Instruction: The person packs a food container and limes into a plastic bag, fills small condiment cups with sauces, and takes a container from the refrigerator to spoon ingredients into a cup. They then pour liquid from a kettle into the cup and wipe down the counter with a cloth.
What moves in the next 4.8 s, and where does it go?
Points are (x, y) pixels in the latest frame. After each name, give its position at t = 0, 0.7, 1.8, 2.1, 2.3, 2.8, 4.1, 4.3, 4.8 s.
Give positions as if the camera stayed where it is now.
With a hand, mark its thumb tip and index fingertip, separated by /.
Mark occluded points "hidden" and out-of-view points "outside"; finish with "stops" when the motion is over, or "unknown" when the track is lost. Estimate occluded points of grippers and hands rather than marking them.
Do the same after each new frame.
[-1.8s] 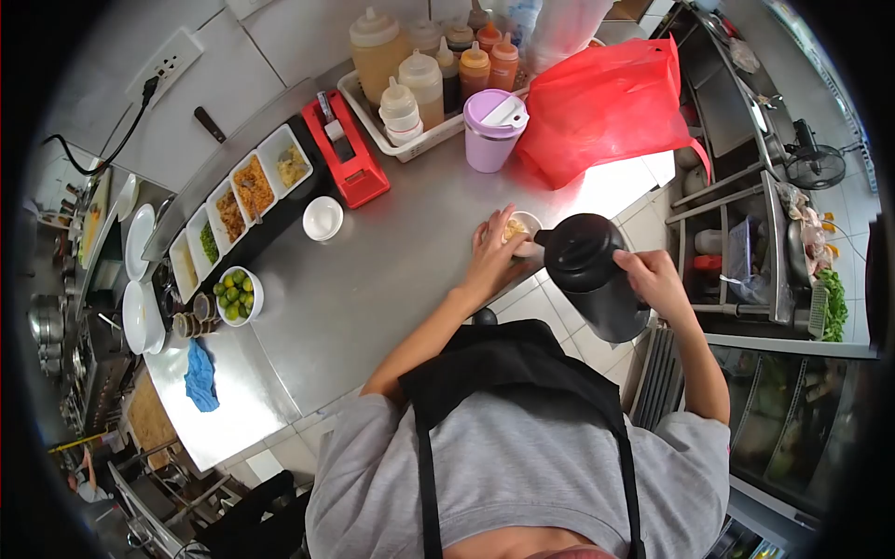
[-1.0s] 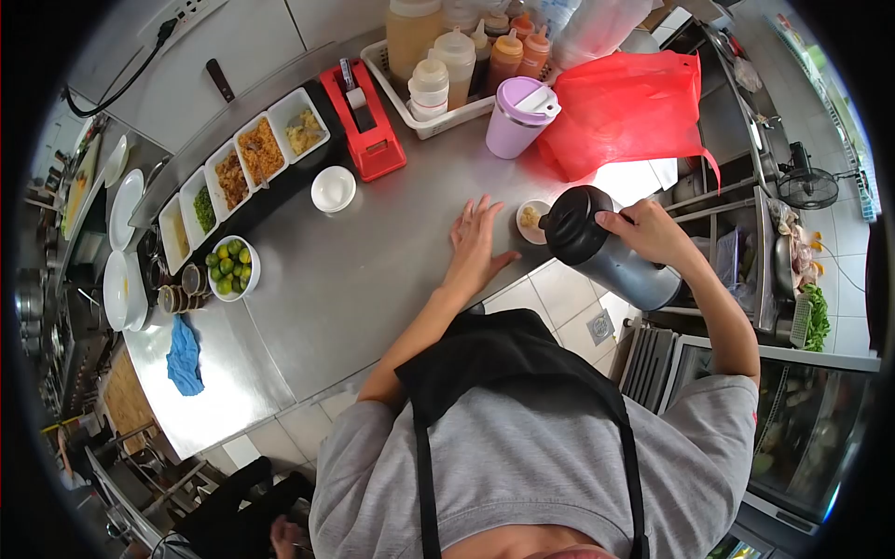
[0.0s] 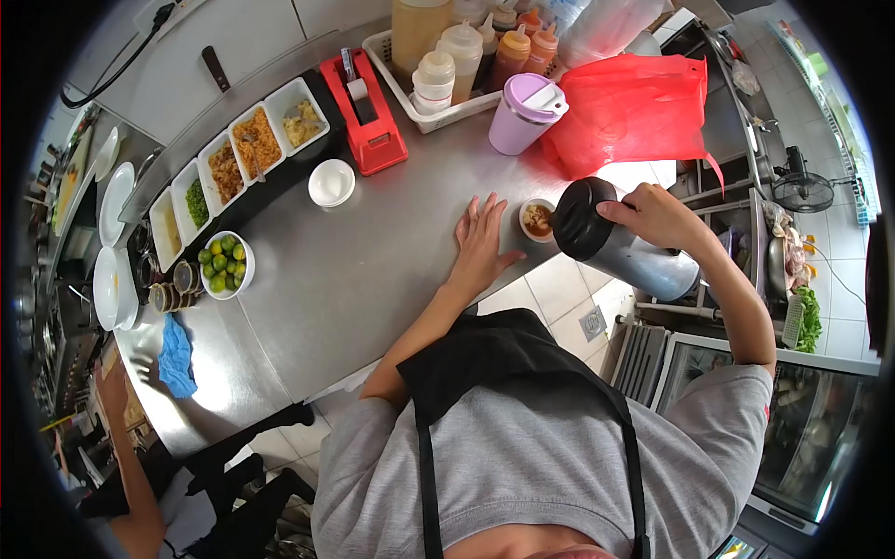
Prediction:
black and steel kettle: (620, 240) (622, 243) (621, 261) (528, 215) (152, 200) (68, 158) hidden hidden hidden
left hand: (519, 258)/(503, 203) (519, 260)/(502, 202) (403, 296)/(370, 275) (291, 339)/(276, 329) (238, 381)/(228, 375) (230, 390)/(224, 383) (434, 329)/(419, 300) (458, 344)/(440, 319) (450, 321)/(428, 298)
right hand: (602, 208)/(641, 225) (604, 209)/(640, 226) (674, 279)/(676, 298) (659, 308)/(658, 262) (107, 226)/(133, 203) (60, 150)/(74, 147) (556, 272)/(598, 218) (550, 266)/(586, 209) (548, 253)/(571, 202)

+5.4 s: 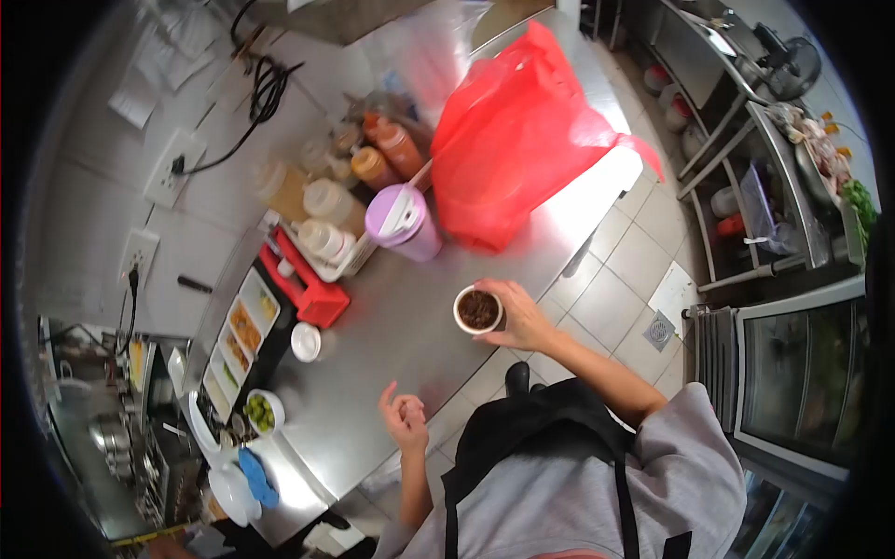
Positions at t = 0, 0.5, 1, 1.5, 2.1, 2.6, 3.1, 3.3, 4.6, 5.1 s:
small white cup of garlic and dark sauce: (478, 310) (606, 231) (632, 112) (560, 65) (547, 63) hidden hidden hidden hidden hidden
blue cleaning cloth: (257, 478) (257, 478) (257, 478) (257, 478) (257, 478) (257, 478) (257, 478) (257, 478) (203, 467) (227, 491)
white bowl with egg and mushrooms: (231, 493) (231, 493) (231, 493) (231, 493) (231, 493) (231, 493) (231, 493) (231, 493) (248, 526) (248, 525)
left hand: (409, 399)/(391, 382) (449, 324)/(430, 308) (469, 297)/(448, 297) (501, 358)/(482, 363) (516, 381)/(501, 388) (434, 495)/(429, 489) (299, 536)/(299, 529) (274, 529)/(276, 527) (270, 541)/(263, 537) (270, 542)/(264, 538)
right hand: (482, 337)/(481, 286) (610, 253)/(621, 203) (638, 124)/(636, 88) (566, 73)/(561, 45) (562, 66)/(559, 44) (622, 243)/(615, 242) (295, 500)/(285, 484) (257, 485)/(249, 471) (192, 466)/(188, 456) (219, 495)/(217, 490)

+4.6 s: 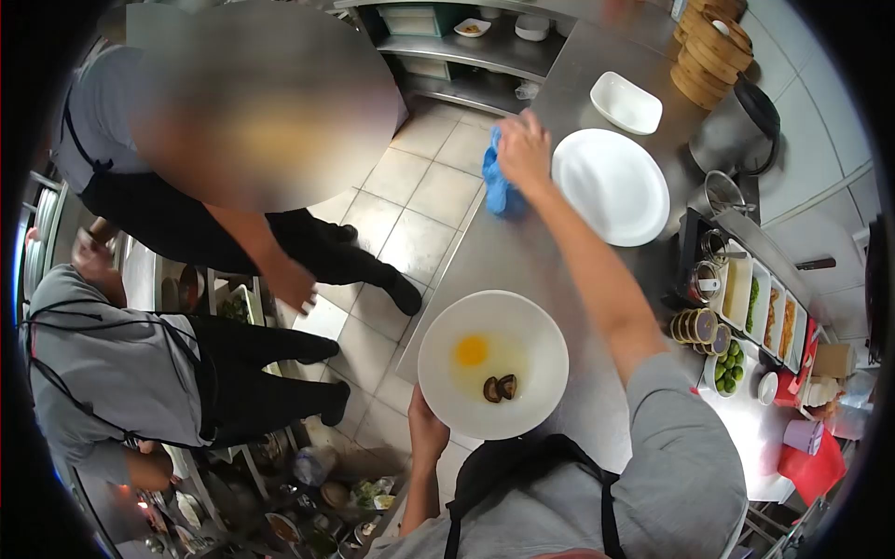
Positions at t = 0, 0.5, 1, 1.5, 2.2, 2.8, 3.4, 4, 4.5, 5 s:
blue cleaning cloth: (501, 175) (489, 251) (531, 269) (636, 332) (445, 325) (743, 484) (765, 466) (760, 406) (770, 478) (769, 488)
white bowl with egg and mushrooms: (492, 365) (493, 365) (496, 369) (554, 304) (565, 295) stops
left hand: (453, 397)/(441, 373) (452, 398)/(443, 377) (458, 402)/(446, 383) (502, 334)/(488, 315) (417, 286)/(410, 257) (619, 439)/(625, 421) (765, 410)/(775, 396) (772, 406)/(779, 399) (770, 449)/(778, 433) (763, 518)/(768, 518)
right hand: (490, 145)/(499, 128) (467, 232)/(460, 214) (538, 297)/(526, 277) (625, 351)/(635, 325) (417, 350)/(414, 337) (734, 488)/(737, 480) (761, 472)/(770, 465) (756, 407)/(758, 401) (763, 483)/(764, 480) (761, 497)/(767, 492)

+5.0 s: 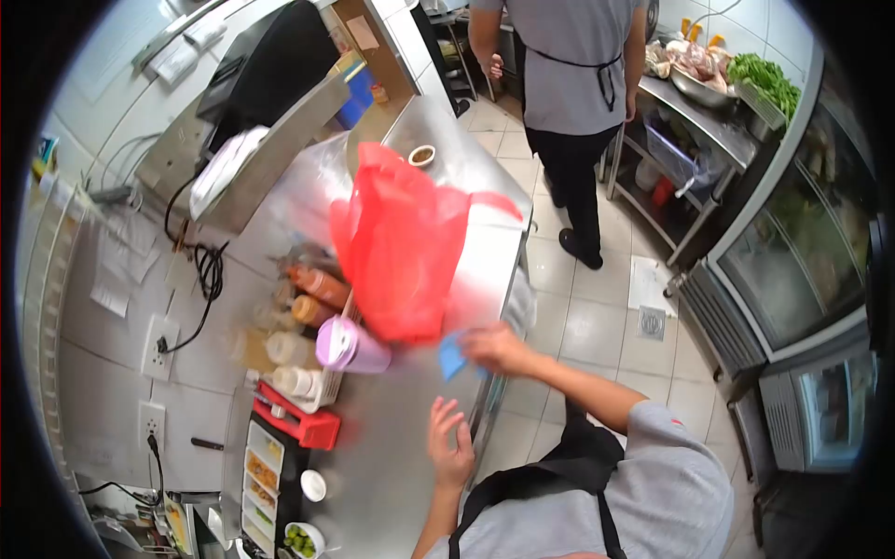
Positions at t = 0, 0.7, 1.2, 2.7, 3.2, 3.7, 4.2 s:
blue cleaning cloth: (457, 355) (527, 156) (453, 164) (402, 102) (449, 121) (472, 165) (528, 270)
left hand: (462, 423)/(460, 412) (546, 249)/(545, 242) (513, 217)/(510, 210) (469, 148)/(466, 147) (491, 154)/(490, 156) (604, 258)/(598, 256) (617, 300)/(613, 297)
right hand: (477, 360)/(467, 353) (521, 138)/(521, 147) (469, 166)/(462, 165) (409, 107)/(405, 105) (443, 125)/(450, 122) (473, 164)/(458, 161) (534, 253)/(532, 262)

